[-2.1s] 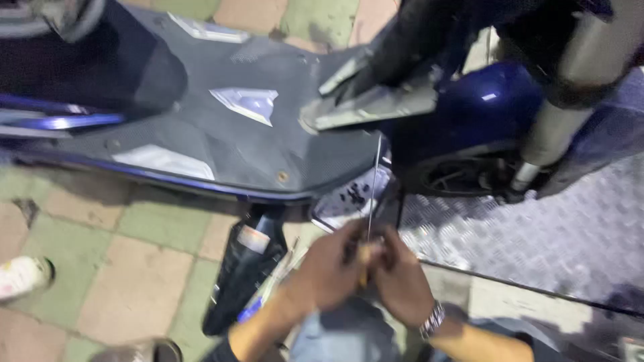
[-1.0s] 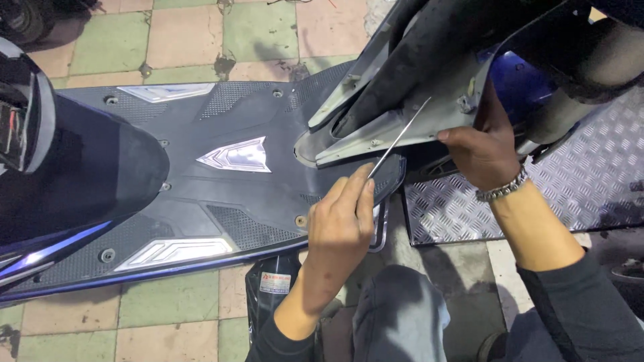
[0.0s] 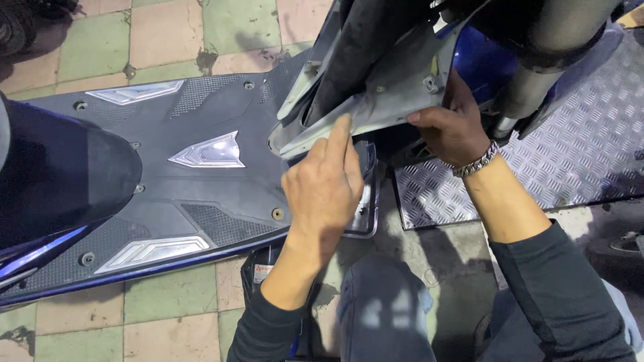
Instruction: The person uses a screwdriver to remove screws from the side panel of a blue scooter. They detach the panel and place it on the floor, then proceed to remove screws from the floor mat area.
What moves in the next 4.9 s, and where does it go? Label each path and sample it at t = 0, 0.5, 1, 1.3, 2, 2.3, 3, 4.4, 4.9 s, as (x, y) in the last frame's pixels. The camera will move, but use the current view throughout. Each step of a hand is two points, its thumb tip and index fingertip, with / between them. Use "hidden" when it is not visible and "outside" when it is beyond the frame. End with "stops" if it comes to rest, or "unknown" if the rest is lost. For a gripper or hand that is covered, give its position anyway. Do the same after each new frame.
yellow-handled screwdriver: (348, 136) (348, 118) (361, 131) (376, 149) (394, 125) (399, 128) (359, 144) (385, 116) (380, 119)
left hand: (347, 142)/(346, 115) (343, 128)/(345, 109) (357, 144)/(359, 121) (383, 150)/(384, 147) (394, 131)/(406, 146) (397, 136)/(415, 148) (356, 155)/(364, 161) (394, 134)/(399, 133) (387, 140)/(391, 135)
right hand: (410, 119)/(420, 61) (409, 118)/(419, 59) (407, 118)/(418, 58) (408, 116)/(416, 66) (414, 114)/(443, 31) (419, 110)/(435, 45) (398, 108)/(439, 28) unknown

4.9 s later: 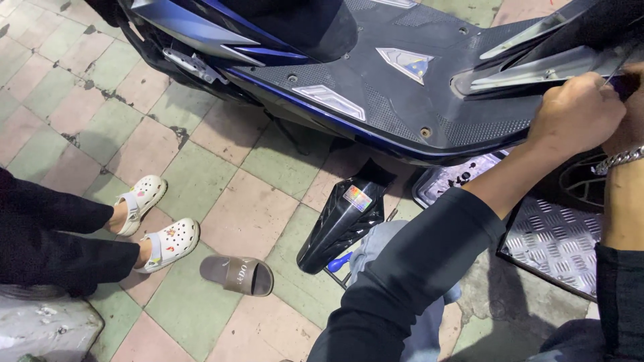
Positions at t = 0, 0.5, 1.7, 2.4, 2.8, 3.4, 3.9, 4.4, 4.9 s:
yellow-handled screwdriver: (610, 80) (603, 78) (610, 83) (619, 101) (624, 103) outside (532, 85) (478, 124) (493, 153)
left hand: (606, 98)/(602, 108) (598, 97)/(600, 108) (607, 88)/(606, 106) (616, 105)/(616, 123) (624, 104)/(623, 119) (642, 102)/outside (550, 85)/(529, 99) (472, 132)/(468, 136) (497, 138)/(477, 132)

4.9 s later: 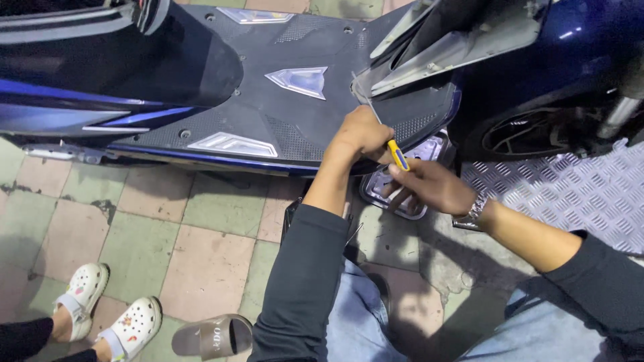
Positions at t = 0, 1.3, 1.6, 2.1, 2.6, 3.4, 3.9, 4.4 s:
yellow-handled screwdriver: (393, 149) (249, 186) (335, 105) (341, 136) (300, 164) (556, 48) (557, 36) (555, 60)
left hand: (393, 132)/(377, 129) (327, 108)/(321, 111) (338, 112)/(329, 113) (363, 121)/(359, 121) (364, 121)/(363, 124) (410, 53)/(401, 69) (403, 46)/(398, 66) (439, 37)/(432, 38)
right hand: (388, 170)/(384, 183) (269, 191)/(258, 178) (346, 136)/(340, 114) (327, 130)/(318, 123) (312, 161)/(306, 154) (515, 40)/(535, 44) (526, 8)/(573, 36) (500, 61)/(558, 82)

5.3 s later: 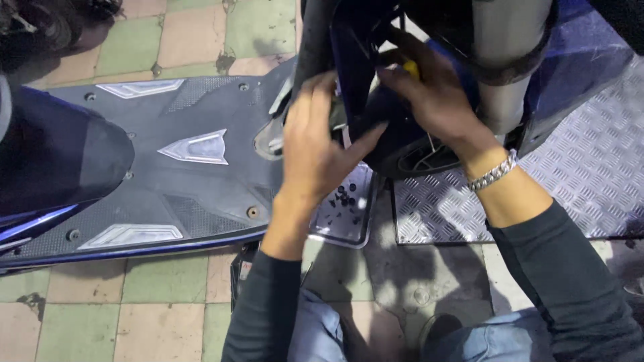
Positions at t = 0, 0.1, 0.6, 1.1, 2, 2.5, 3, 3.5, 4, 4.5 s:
yellow-handled screwdriver: (411, 70) (418, 64) (406, 113) (411, 100) hidden hidden (415, 133) (424, 123) (437, 111) (394, 130)
left hand: (374, 122)/(337, 81) (380, 101)/(342, 73) (376, 97)/(352, 91) (382, 95)/(364, 88) (379, 108)/(360, 88) (389, 125)/(358, 82) (266, 115)/(265, 123) (280, 116)/(285, 123) (277, 113)/(271, 110) (345, 88)/(309, 35)
right hand: (383, 68)/(385, 33) (391, 50)/(393, 34) (390, 38)/(405, 23) (401, 41)/(410, 34) (444, 52)/(446, 50) (438, 34)/(436, 35) (441, 30)/(452, 32) (433, 32)/(441, 25) (408, 88)/(409, 102) (357, 118)/(370, 93)

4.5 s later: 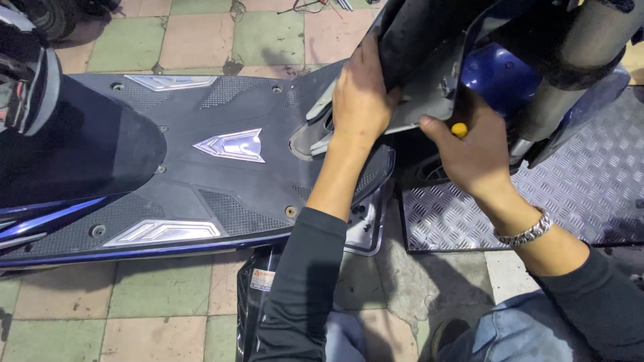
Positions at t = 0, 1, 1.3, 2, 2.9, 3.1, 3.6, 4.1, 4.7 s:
yellow-handled screwdriver: (459, 131) (597, 228) (488, 166) (443, 151) (446, 152) (440, 144) (438, 144) (464, 204) outside
left hand: (397, 93)/(373, 42) (391, 94)/(377, 54) (393, 97)/(385, 49) (392, 99)/(386, 49) (394, 100)/(389, 50) (394, 100)/(390, 49) (392, 97)/(389, 51) (386, 103)/(381, 54) outside
right hand: (423, 118)/(435, 97) (631, 187)/(581, 171) (477, 175)/(484, 154) (442, 149)/(441, 137) (441, 149)/(439, 150) (443, 146)/(428, 151) (442, 149)/(424, 151) (472, 224)/(483, 238) outside

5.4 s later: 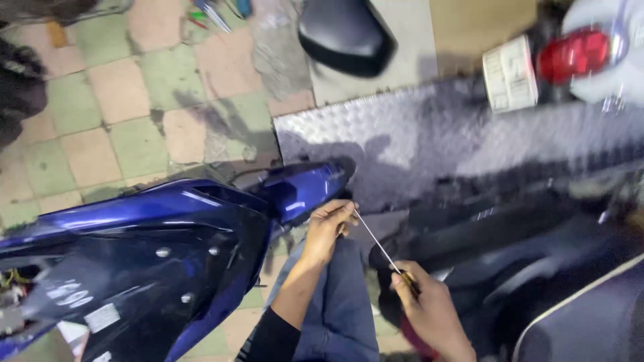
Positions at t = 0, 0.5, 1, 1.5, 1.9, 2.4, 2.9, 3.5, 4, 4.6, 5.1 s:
yellow-handled screwdriver: (399, 273) (475, 65) outside outside outside outside outside outside (126, 182) (165, 184) (199, 187)
scooter handlebar with dashboard and mirror: hidden (81, 306) (81, 306) (81, 306) (62, 293) (34, 318) (20, 339) (20, 339) hidden hidden hidden
left hand: (352, 204)/(356, 205) (334, 61)/(335, 77) (199, 40)/(212, 52) outside outside outside outside outside (190, 186)/(206, 192) (223, 208)/(240, 224) (236, 221)/(240, 223)
right hand: (393, 277)/(390, 269) (466, 72)/(462, 69) outside outside outside outside outside outside (130, 174)/(130, 180) (168, 183)/(165, 187) (197, 183)/(203, 193)

